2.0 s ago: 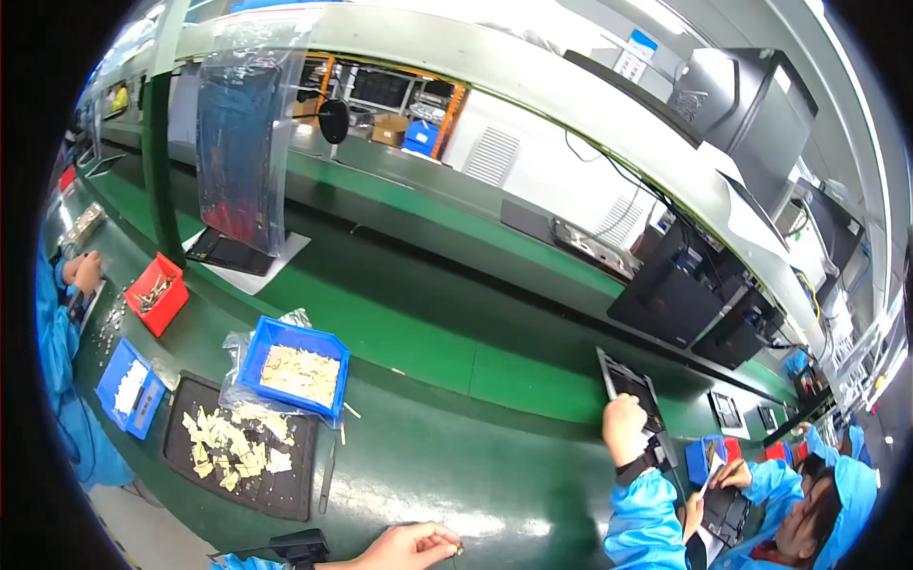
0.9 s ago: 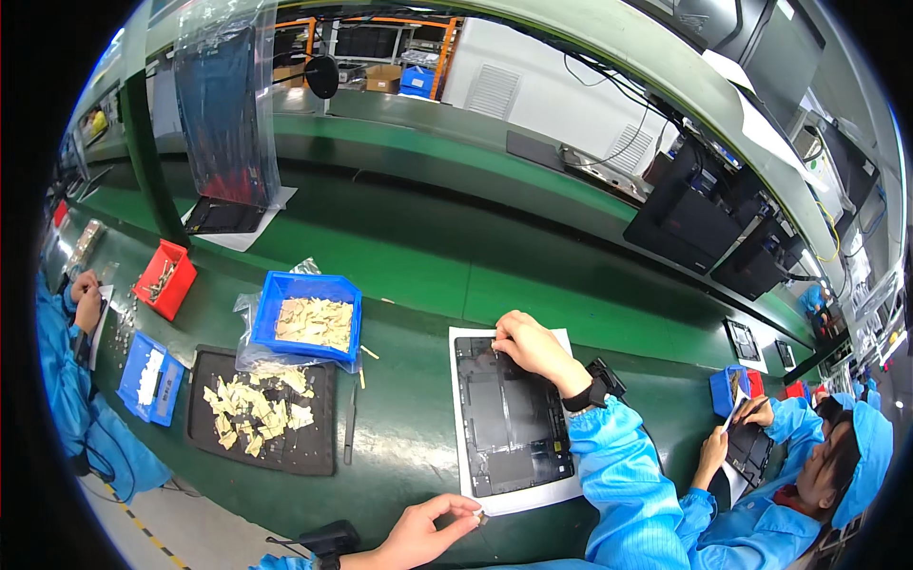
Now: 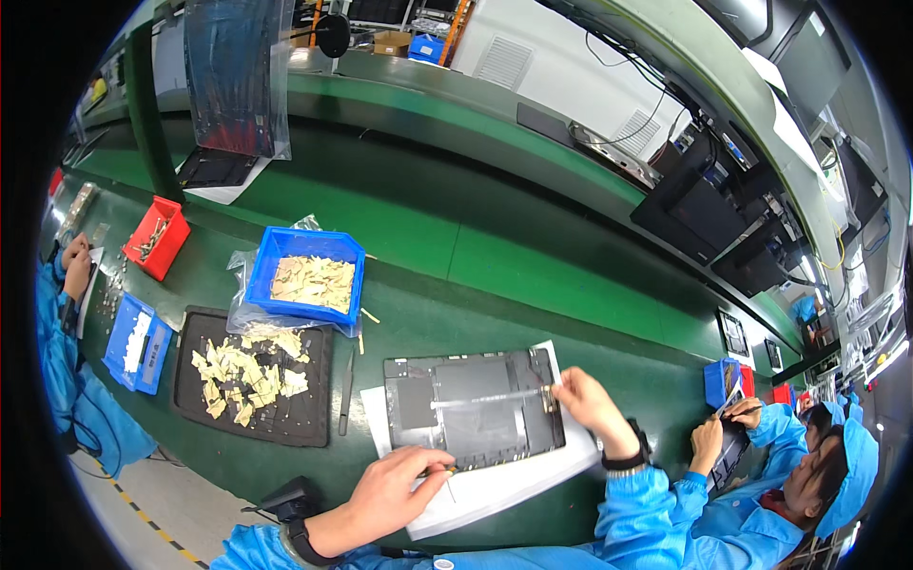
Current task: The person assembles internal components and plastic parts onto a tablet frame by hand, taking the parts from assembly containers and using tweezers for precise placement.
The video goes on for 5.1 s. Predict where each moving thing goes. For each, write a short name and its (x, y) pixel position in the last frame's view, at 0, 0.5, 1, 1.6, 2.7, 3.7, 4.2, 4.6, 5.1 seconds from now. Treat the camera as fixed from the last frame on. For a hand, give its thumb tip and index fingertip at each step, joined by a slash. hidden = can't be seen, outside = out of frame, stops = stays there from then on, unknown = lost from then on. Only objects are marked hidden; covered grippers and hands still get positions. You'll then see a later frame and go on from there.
black tablet frame: (474, 410) (469, 456) (449, 481) (453, 484) (450, 476) stops
white protective sheet: (481, 449) (451, 501) stops
small flex cable component: (451, 469) (402, 458) (407, 463) (427, 482) (435, 458) (417, 422) stops
left hand: (446, 477)/(448, 462) (396, 465)/(395, 449) (404, 473)/(398, 453) (426, 490)/(417, 481) (420, 482)/(417, 453) (387, 457)/(401, 436) stops
right hand: (552, 388)/(559, 388) (537, 421)/(543, 394) (428, 440)/(432, 426) (383, 413)/(387, 406) (447, 462)/(451, 455) (429, 424)/(440, 427) (428, 424)/(439, 427) stops

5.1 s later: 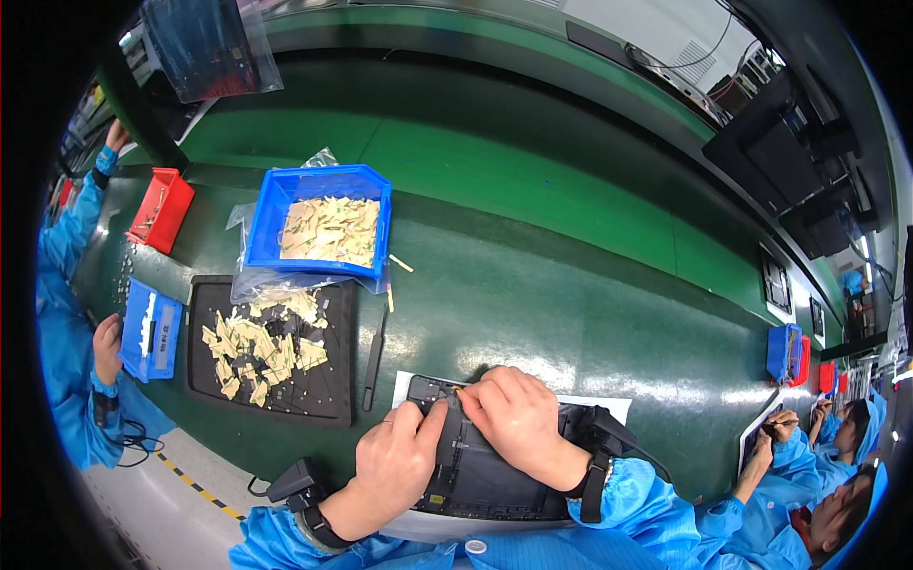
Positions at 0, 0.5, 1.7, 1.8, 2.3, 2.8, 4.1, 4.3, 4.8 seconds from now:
black tablet frame: (492, 456) (492, 456) (492, 456) (492, 456) (492, 456) (492, 456) (487, 465) (481, 470) (502, 499)
left hand: (429, 428)/(441, 405) (432, 430)/(443, 396) (422, 429)/(442, 394) (420, 430)/(447, 395) (427, 431)/(475, 395) (431, 432)/(447, 392) (423, 436)/(432, 416) (403, 396)/(408, 364) (405, 385)/(375, 352)
right hand: (464, 397)/(480, 398) (467, 397)/(475, 396) (500, 402)/(475, 403) (507, 395)/(483, 398) (510, 388)/(492, 387) (486, 388)/(480, 381) (453, 394)/(467, 384) (459, 396)/(469, 376) (569, 429)/(556, 387)

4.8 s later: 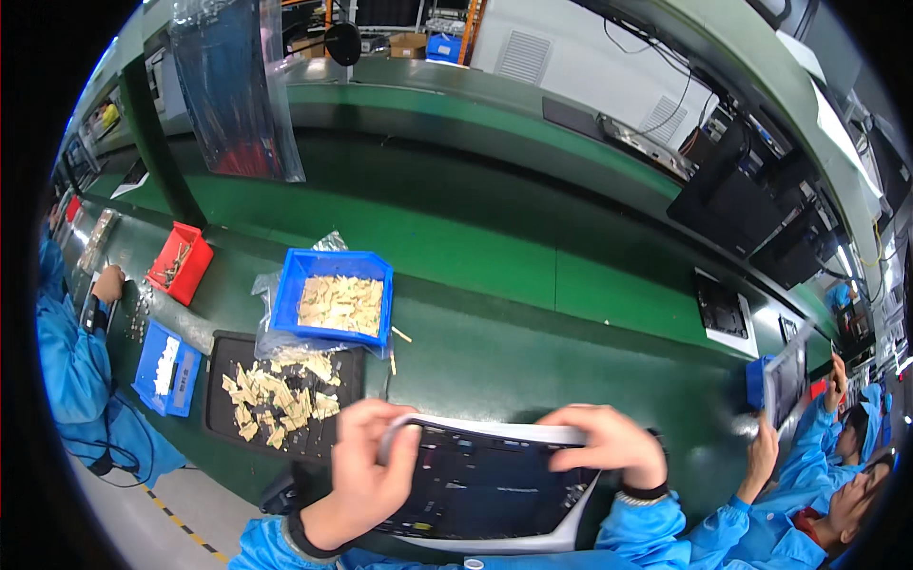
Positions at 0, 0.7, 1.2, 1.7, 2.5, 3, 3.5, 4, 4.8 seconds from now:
black tablet frame: (482, 482) (486, 225) (414, 231) stops
white protective sheet: (488, 487) (485, 228) (403, 236) stops
small flex cable component: hidden hidden hidden hidden (425, 456) (425, 442) (430, 435) (423, 425) (430, 432)
left hand: (410, 430)/(386, 402) (266, 403)/(250, 376) (328, 387)/(314, 369) (304, 397)/(302, 378) (414, 465)/(421, 461) (404, 455)/(407, 440) (415, 448)/(415, 433) (398, 421)/(397, 418) (424, 440)/(417, 429)
right hand: (551, 469)/(539, 435) (576, 217)/(578, 221) (466, 408)/(463, 392) (464, 402)/(461, 393) (434, 456)/(426, 453) (438, 451)/(433, 443) (434, 450)/(432, 441) (439, 433)/(440, 427) (437, 431)/(439, 427)

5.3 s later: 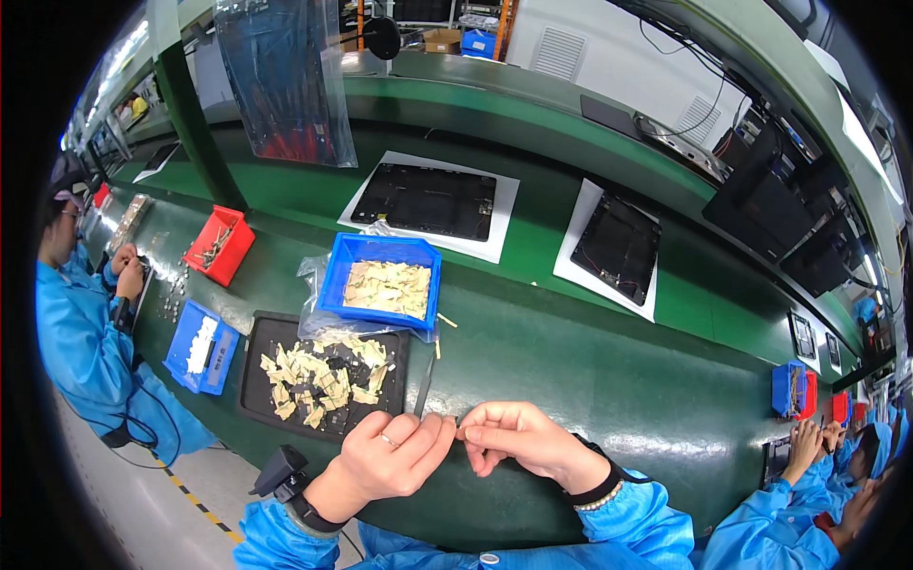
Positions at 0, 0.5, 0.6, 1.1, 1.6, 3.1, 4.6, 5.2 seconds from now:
black tablet frame: (616, 248) (616, 248) (616, 248) (616, 248) (616, 248) (595, 193) (531, 465) (538, 460)
white protective sheet: (609, 251) (609, 251) (609, 251) (609, 251) (609, 251) (599, 158) (514, 452) (527, 445)
small flex cable component: (458, 426) (456, 431) (446, 435) (401, 419) (349, 397) (448, 463) (503, 494) (497, 458)
left hand: (432, 437)/(444, 421) (436, 438)/(444, 426) (437, 442)/(437, 427) (383, 425)/(383, 416) (347, 412)/(346, 398) (440, 466)/(426, 431) (495, 493)/(497, 478) (489, 467)/(475, 446)
right hand: (467, 431)/(457, 437) (460, 433)/(454, 437) (457, 434)/(451, 435) (410, 418)/(407, 427) (411, 380)/(411, 380) (661, 249)/(659, 197) (483, 405)/(487, 397) (517, 449)/(514, 436)

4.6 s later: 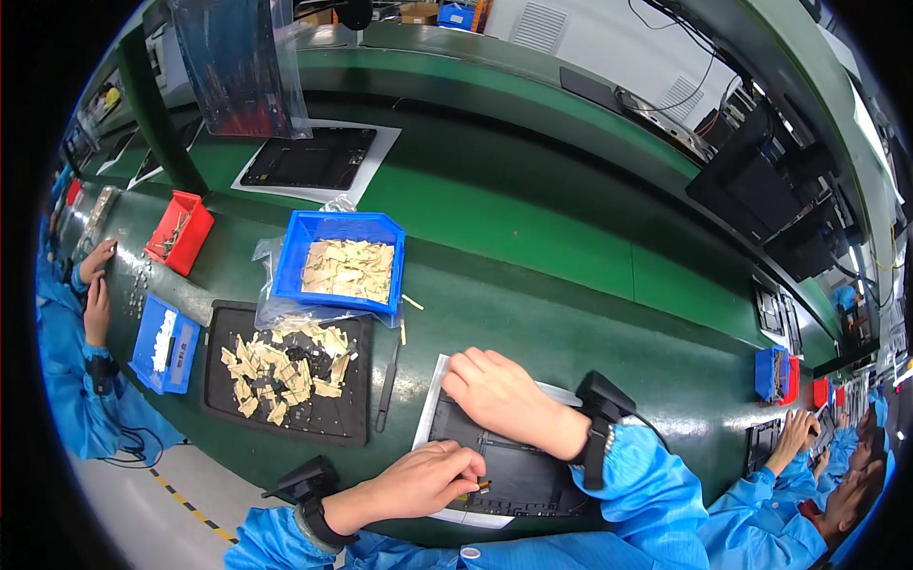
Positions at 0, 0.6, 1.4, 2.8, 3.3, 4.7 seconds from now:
small flex cable component: (482, 486) (475, 450) (484, 402) (479, 394) stops
left hand: (474, 485)/(476, 470) (466, 459)/(450, 438) (460, 437)/(463, 424) (449, 429)/(459, 410) stops
right hand: (457, 392)/(461, 384) (495, 441)/(491, 428) (494, 405)/(502, 405) (490, 398)/(500, 400) stops

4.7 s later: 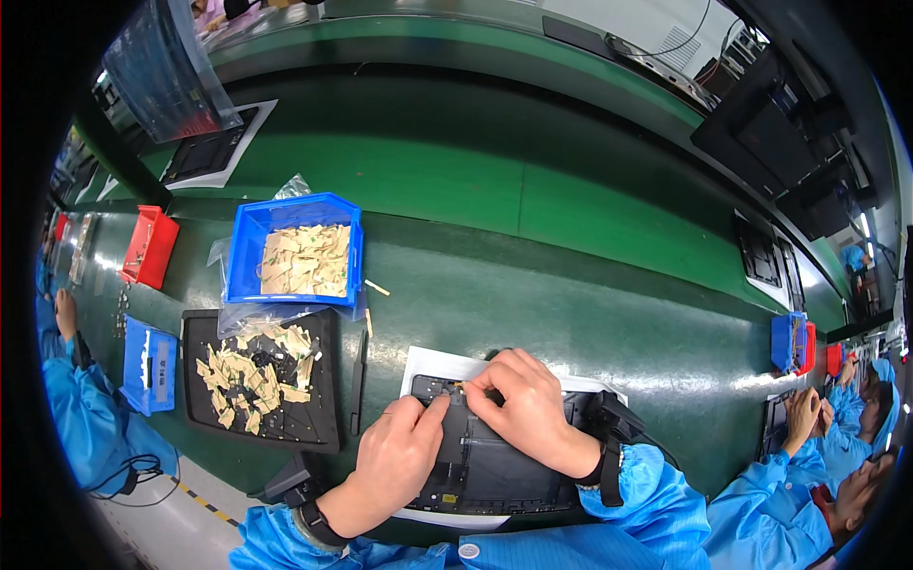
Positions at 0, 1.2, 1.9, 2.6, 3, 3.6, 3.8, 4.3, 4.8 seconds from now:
black tweezers: (358, 382) (358, 382) (358, 382) (358, 382) (358, 382) (370, 387) (529, 364) (503, 389) (530, 359)
left hand: (434, 426)/(445, 402) (423, 426)/(448, 394) (424, 439)/(435, 400) (422, 437)/(432, 399) (423, 435)/(433, 399) (427, 443)/(432, 408) stops
right hand: (471, 387)/(485, 391) (468, 393)/(480, 394) (495, 401)/(462, 394) (488, 379)/(460, 374) (500, 388)/(480, 377) (414, 380)/(390, 362) (500, 383)/(504, 356) (473, 402)/(486, 391) (494, 368)/(500, 355)

